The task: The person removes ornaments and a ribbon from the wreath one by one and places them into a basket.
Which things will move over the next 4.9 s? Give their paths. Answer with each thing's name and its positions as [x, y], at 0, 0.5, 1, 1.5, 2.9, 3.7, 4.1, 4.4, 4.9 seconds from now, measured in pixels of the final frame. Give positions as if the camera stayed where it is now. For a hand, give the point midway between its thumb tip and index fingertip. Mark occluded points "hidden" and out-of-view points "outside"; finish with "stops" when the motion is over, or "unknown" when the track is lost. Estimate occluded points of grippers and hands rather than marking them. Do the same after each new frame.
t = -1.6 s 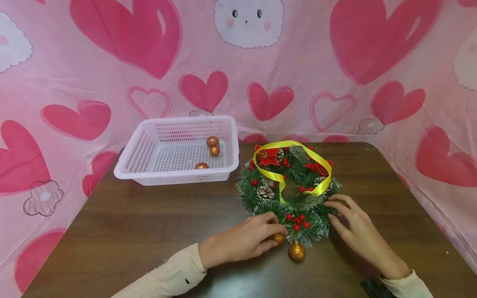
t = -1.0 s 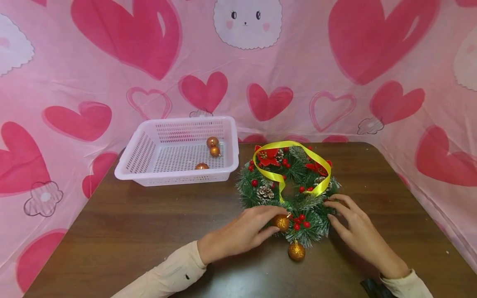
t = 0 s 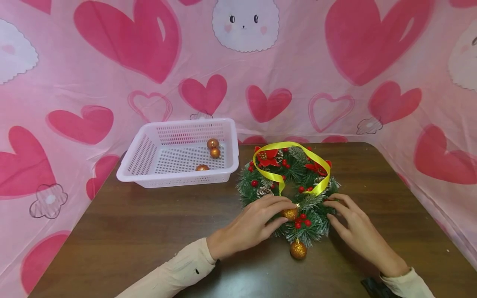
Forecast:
gold glitter ball ornament: [290, 213] [282, 202] [273, 190] [252, 168] [217, 151] [216, 158] [218, 164] [216, 164] [212, 165]
left hand: [294, 216] [287, 205] [277, 193] [254, 171] [218, 151] [216, 159] [218, 159] [229, 163] [260, 194]

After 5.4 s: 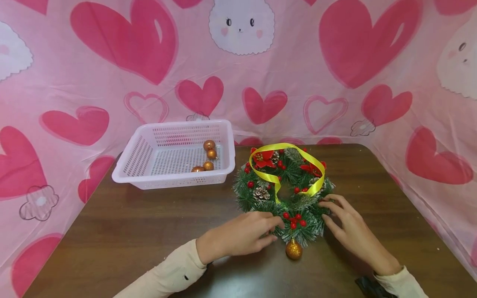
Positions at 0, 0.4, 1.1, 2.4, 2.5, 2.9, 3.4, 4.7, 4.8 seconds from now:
gold glitter ball ornament: [294, 250] [294, 250] [292, 252] [298, 246] [298, 246] [298, 240] [295, 231] [280, 203] [278, 201]
left hand: [281, 237] [291, 253] [295, 261] [299, 252] [299, 250] [299, 244] [296, 236] [281, 207] [279, 204]

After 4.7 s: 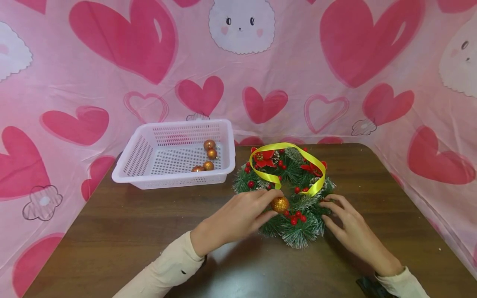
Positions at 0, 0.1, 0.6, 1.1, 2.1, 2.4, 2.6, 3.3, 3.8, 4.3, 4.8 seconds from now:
gold glitter ball ornament: [280, 204] [278, 201] [261, 181] [245, 168] [219, 156] [215, 158] hidden hidden hidden hidden hidden
left hand: [281, 207] [279, 204] [263, 185] [247, 171] [219, 158] [215, 159] [214, 161] [232, 165] [265, 173] [263, 178] [253, 171]
right hand: [322, 213] [322, 213] [322, 213] [321, 214] [321, 214] [322, 213] [322, 214] [328, 208] [339, 165] [319, 168] [333, 157]

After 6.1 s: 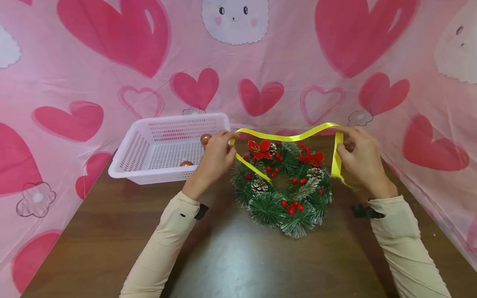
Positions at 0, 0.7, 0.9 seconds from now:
yellow satin ribbon: [286, 138] [253, 135] [245, 133]
left hand: [236, 141] [209, 129] [199, 126]
right hand: [342, 136] [305, 119] [291, 114]

